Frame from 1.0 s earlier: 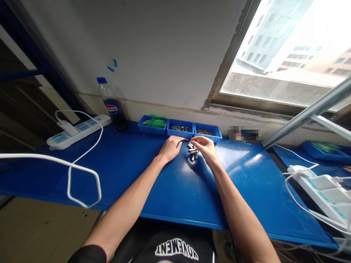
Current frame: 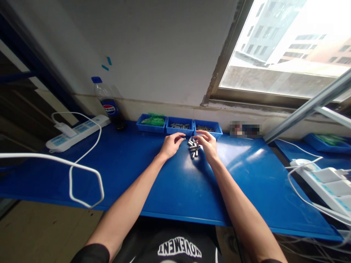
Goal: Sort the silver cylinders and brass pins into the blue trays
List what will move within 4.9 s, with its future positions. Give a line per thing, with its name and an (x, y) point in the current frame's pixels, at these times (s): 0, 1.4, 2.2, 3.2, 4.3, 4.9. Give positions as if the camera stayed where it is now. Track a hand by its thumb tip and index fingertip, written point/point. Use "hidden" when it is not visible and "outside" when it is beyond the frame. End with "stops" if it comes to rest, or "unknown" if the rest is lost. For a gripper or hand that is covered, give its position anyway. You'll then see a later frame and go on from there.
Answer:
pile of small silver cylinders: (194, 148) (193, 143) (186, 148) stops
left hand: (184, 139)/(186, 136) (179, 137)/(181, 138) (179, 145)/(187, 140) (182, 139)/(181, 133) (182, 143)/(181, 142) (184, 144)/(183, 142)
right hand: (197, 136)/(196, 133) (188, 140)/(195, 140) (185, 153)/(191, 151) (187, 144)/(190, 139) (193, 138)/(192, 133) (187, 143)/(186, 141)

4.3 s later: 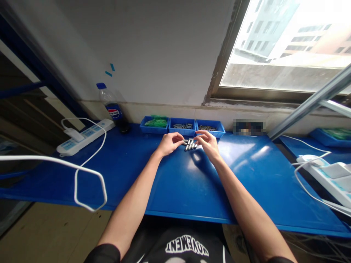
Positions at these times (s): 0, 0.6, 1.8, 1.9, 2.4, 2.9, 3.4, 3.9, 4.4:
right hand: (196, 137)/(195, 133) (190, 142)/(189, 141) (190, 140)/(189, 138) (190, 141)/(189, 138) (192, 138)/(192, 133) (196, 137)/(196, 134) (193, 139)/(193, 137) (191, 141)/(191, 140) (197, 136)/(196, 131)

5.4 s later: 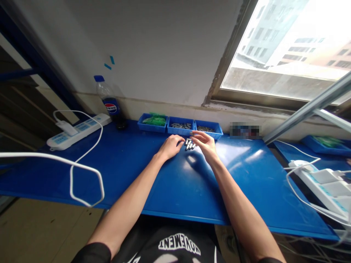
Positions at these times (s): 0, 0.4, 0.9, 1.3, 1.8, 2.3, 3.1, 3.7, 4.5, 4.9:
left hand: (184, 142)/(186, 143) (190, 151)/(191, 148) (183, 147)/(186, 144) (185, 136)/(184, 129) (184, 139)/(184, 141) (191, 151)/(193, 148) (187, 150)/(188, 149) (184, 140)/(187, 141) (184, 140)/(185, 138) (185, 140)/(188, 141)
right hand: (192, 139)/(193, 133) (198, 136)/(198, 130) (197, 138)/(196, 133) (190, 141)/(189, 137) (190, 140)/(190, 137) (199, 135)/(198, 129) (198, 137)/(196, 133) (189, 142)/(189, 141) (194, 138)/(193, 134) (190, 140)/(190, 139)

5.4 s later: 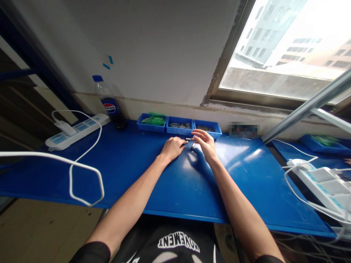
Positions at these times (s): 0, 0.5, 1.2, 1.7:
left hand: (185, 147)/(188, 144) (187, 137)/(187, 137) (187, 144)/(192, 141) (184, 143)/(187, 142)

